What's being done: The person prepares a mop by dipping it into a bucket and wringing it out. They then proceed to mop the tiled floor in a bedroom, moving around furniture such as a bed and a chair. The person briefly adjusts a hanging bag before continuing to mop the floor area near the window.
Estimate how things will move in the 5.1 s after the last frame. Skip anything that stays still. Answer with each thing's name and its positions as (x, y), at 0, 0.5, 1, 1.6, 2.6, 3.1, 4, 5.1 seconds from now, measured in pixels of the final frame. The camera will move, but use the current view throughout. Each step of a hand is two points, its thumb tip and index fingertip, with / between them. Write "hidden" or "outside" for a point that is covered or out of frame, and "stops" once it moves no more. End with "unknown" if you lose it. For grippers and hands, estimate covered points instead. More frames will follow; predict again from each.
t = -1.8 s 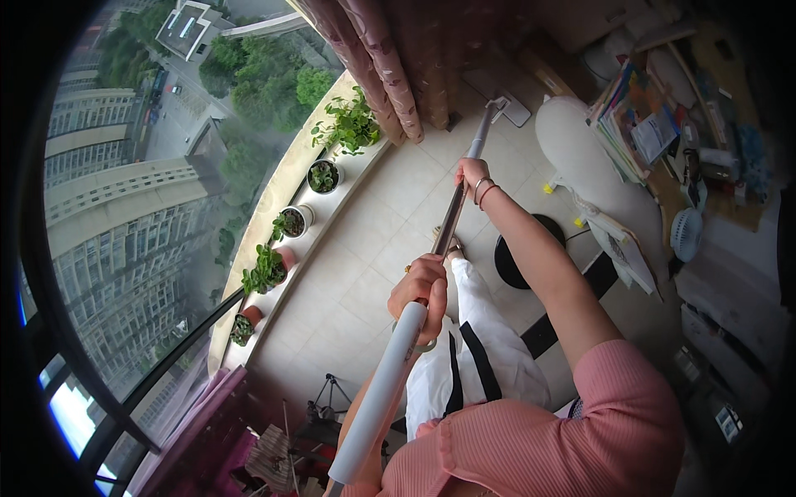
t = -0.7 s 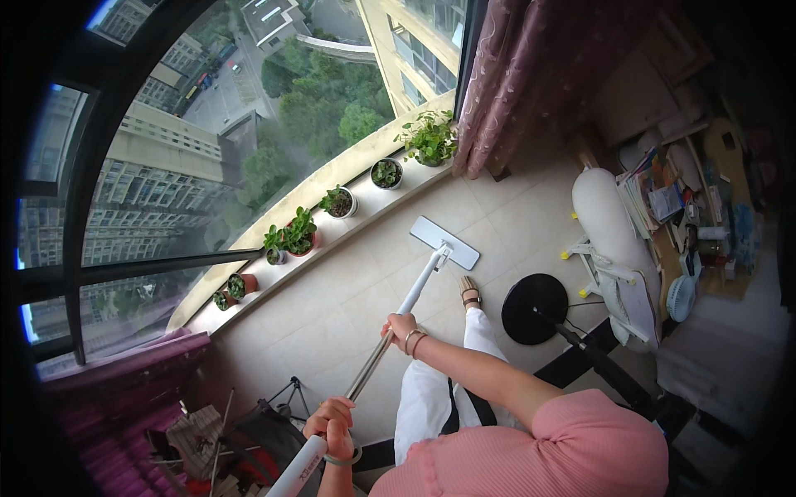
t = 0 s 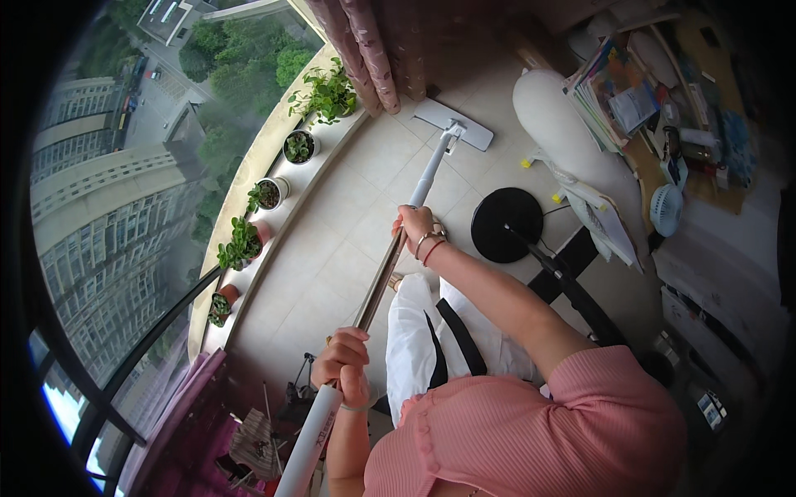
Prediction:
white flat mop: (396, 248) (456, 202) (400, 272) (340, 369) (355, 325) (325, 367) (380, 423) (313, 381)
left hand: (348, 362)/(353, 374) (444, 251)/(439, 269) (357, 361)/(349, 379) (320, 461)/(326, 467) (324, 427)/(329, 435) (298, 448)/(303, 456) (347, 495)/outside (295, 456)/(296, 461)
right hand: (400, 208)/(401, 214) (459, 149)/(463, 156) (404, 233)/(409, 234) (332, 348)/(333, 349) (333, 286)/(337, 286) (305, 334)/(308, 333) (361, 406)/(364, 406) (300, 346)/(299, 349)

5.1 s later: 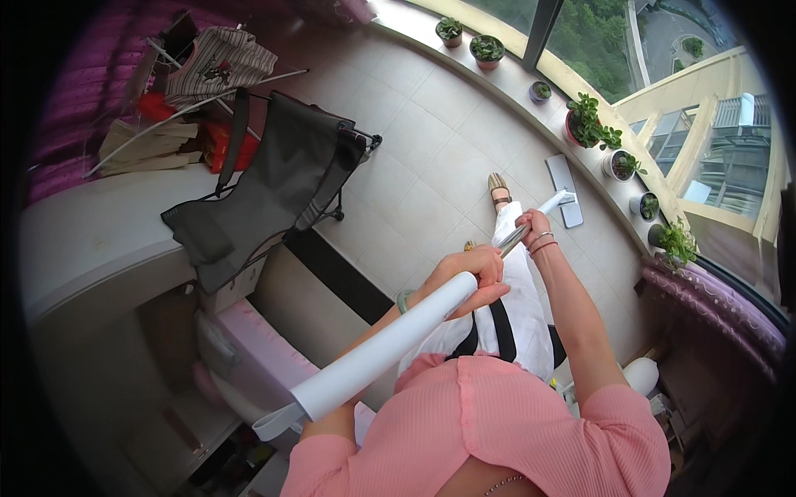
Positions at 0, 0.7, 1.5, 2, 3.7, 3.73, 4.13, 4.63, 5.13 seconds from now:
white flat mop: (510, 242) (400, 107) (315, 43) (282, 27) (182, 93) stops
white clothes drying rack: (187, 99) (187, 99) (187, 99) (187, 99) (157, 104) (156, 102) (158, 105) (156, 101) (157, 98)
left hand: (505, 291)/(481, 289) (370, 64)/(344, 63) (267, 11)/(251, 17) (251, 1)/(242, 4) (172, 117)/(175, 133) (172, 117)/(175, 134) (170, 115)/(170, 123) (166, 106)/(164, 114) (164, 101)/(162, 107)
right hand: (525, 209)/(529, 212) (392, 79)/(397, 78) (309, 35)/(312, 32) (272, 25)/(275, 22) (147, 37)/(152, 37) (148, 37)/(152, 36) (149, 33)/(152, 31) (149, 29)/(151, 26) (150, 26)/(152, 28)

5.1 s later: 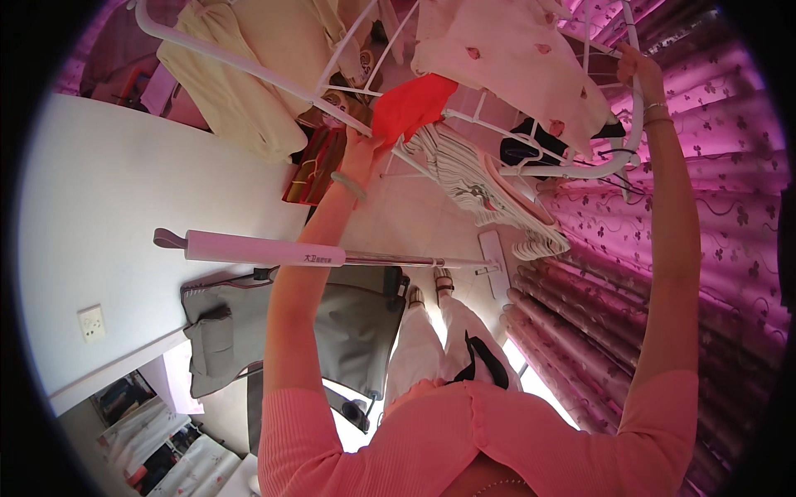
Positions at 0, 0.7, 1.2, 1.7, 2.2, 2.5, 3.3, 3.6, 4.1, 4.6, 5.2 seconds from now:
white flat mop: (367, 258) (367, 258) (367, 258) (367, 258) (367, 258) (367, 258) (367, 258) (367, 258) (367, 258) (384, 331) (382, 299)
white clothes drying rack: (398, 62) (413, 55) (412, 60) (422, 50) stops
striped shirt on hanger: (483, 193) (483, 193) (519, 230) (572, 275) (594, 243) (589, 225) (544, 189) stops
small red cloth: (410, 107) (410, 107) (410, 107) (450, 139) (434, 128) (437, 136) stops
left hand: (382, 136)/(369, 112) (402, 156)/(393, 146) (400, 164)/(391, 154) (473, 144)/(468, 128) (474, 138)/(481, 149) (516, 149)/(528, 141) (517, 176)/(523, 167) (507, 195)/(515, 189) (473, 232)/(485, 225) (435, 345)/(446, 331) (367, 453)/(358, 438)
right hand: (624, 44)/(615, 43) (553, 221)/(558, 211) (584, 243)/(582, 233) (628, 293)/(627, 286) (650, 266)/(649, 258) (649, 246)/(648, 237) (639, 179)/(643, 168) (606, 107)/(608, 90) (604, 222)/(607, 210) (420, 340)/(429, 341) (391, 327)/(394, 327)

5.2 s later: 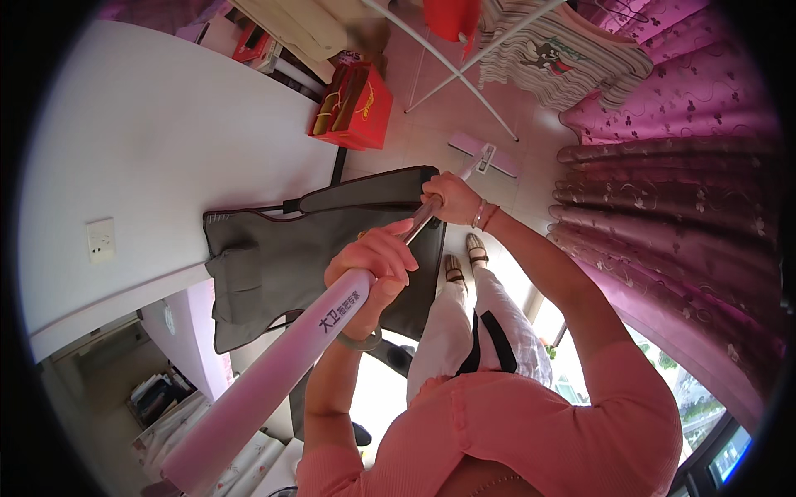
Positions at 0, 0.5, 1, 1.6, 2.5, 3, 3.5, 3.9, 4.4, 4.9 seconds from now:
white flat mop: (418, 221) (376, 184) (412, 209) (453, 337) (436, 338) (411, 368) (394, 421) (403, 373) (389, 378) (403, 392)
dark gray folding chair: (311, 255) (311, 255) (311, 255) (311, 255) (311, 255) (311, 255) (311, 255) (311, 255) (316, 270) (335, 226)
left hand: (399, 284)/(386, 274) (374, 179)/(359, 189) (412, 212)/(395, 226) (445, 391)/(431, 403) (433, 417)/(422, 424) (392, 434)/(382, 439) (378, 463)/(369, 465) (285, 366)/(283, 345) (231, 316)/(231, 309) (229, 259)/(231, 252)
right hand: (428, 202)/(431, 202) (378, 165)/(389, 162) (411, 185)/(425, 189) (452, 290)/(462, 299) (437, 284)/(451, 292) (422, 322)/(425, 327) (412, 373)/(416, 378) (417, 355)/(422, 357) (405, 345)/(411, 349) (418, 349)/(425, 352)

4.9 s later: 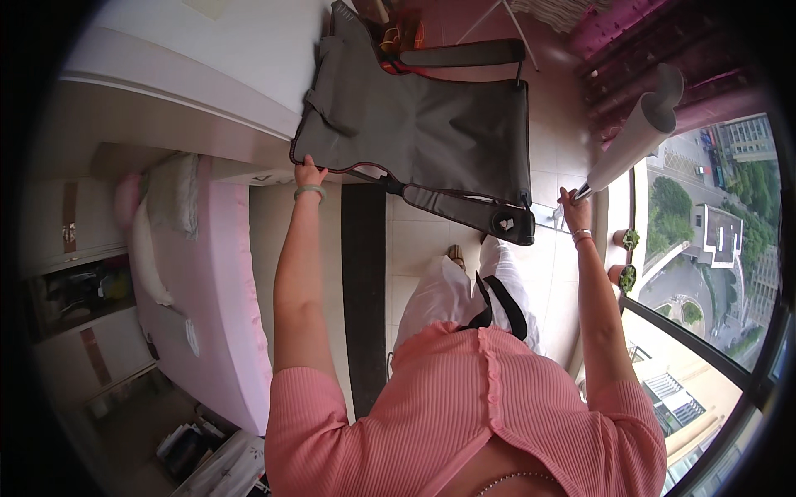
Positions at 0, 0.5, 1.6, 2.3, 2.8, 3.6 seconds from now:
white flat mop: (587, 189) (517, 212) (611, 165) (577, 284) (484, 385) (554, 368)
left hand: (306, 155)/(305, 155) (459, 206)/(439, 156) (657, 175)/(650, 181) (612, 331)/(603, 335) (502, 458)/(492, 459) (570, 448)/(558, 439)
right hand: (559, 188)/(561, 200) (532, 208)/(536, 211) (582, 151)/(583, 153) (559, 245)/(561, 256) (474, 330)/(479, 338) (541, 315)/(546, 319)

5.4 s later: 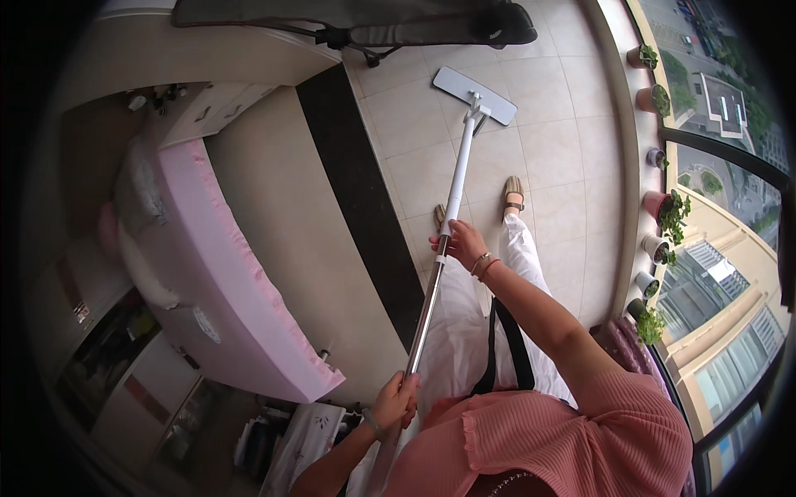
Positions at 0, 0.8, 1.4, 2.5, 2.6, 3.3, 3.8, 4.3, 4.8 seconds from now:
white flat mop: (438, 273) (425, 263) (400, 281) (457, 259) (454, 277) (491, 240) (446, 290) (504, 204) (447, 275)
left hand: (414, 377)/(419, 386) (415, 351)/(421, 370) (397, 385)/(400, 402) (434, 338)/(437, 363) (433, 359)/(435, 382) (471, 304)/(468, 327) (390, 405)/(381, 422) (484, 254)/(481, 277) (391, 388)/(386, 408)
right hand: (451, 222)/(447, 224) (422, 208)/(424, 223) (393, 236)/(399, 251) (457, 203)/(457, 216) (454, 226)/(453, 236) (503, 177)/(498, 187) (434, 286)/(432, 296) (520, 141)/(516, 149) (434, 277)/(433, 290)

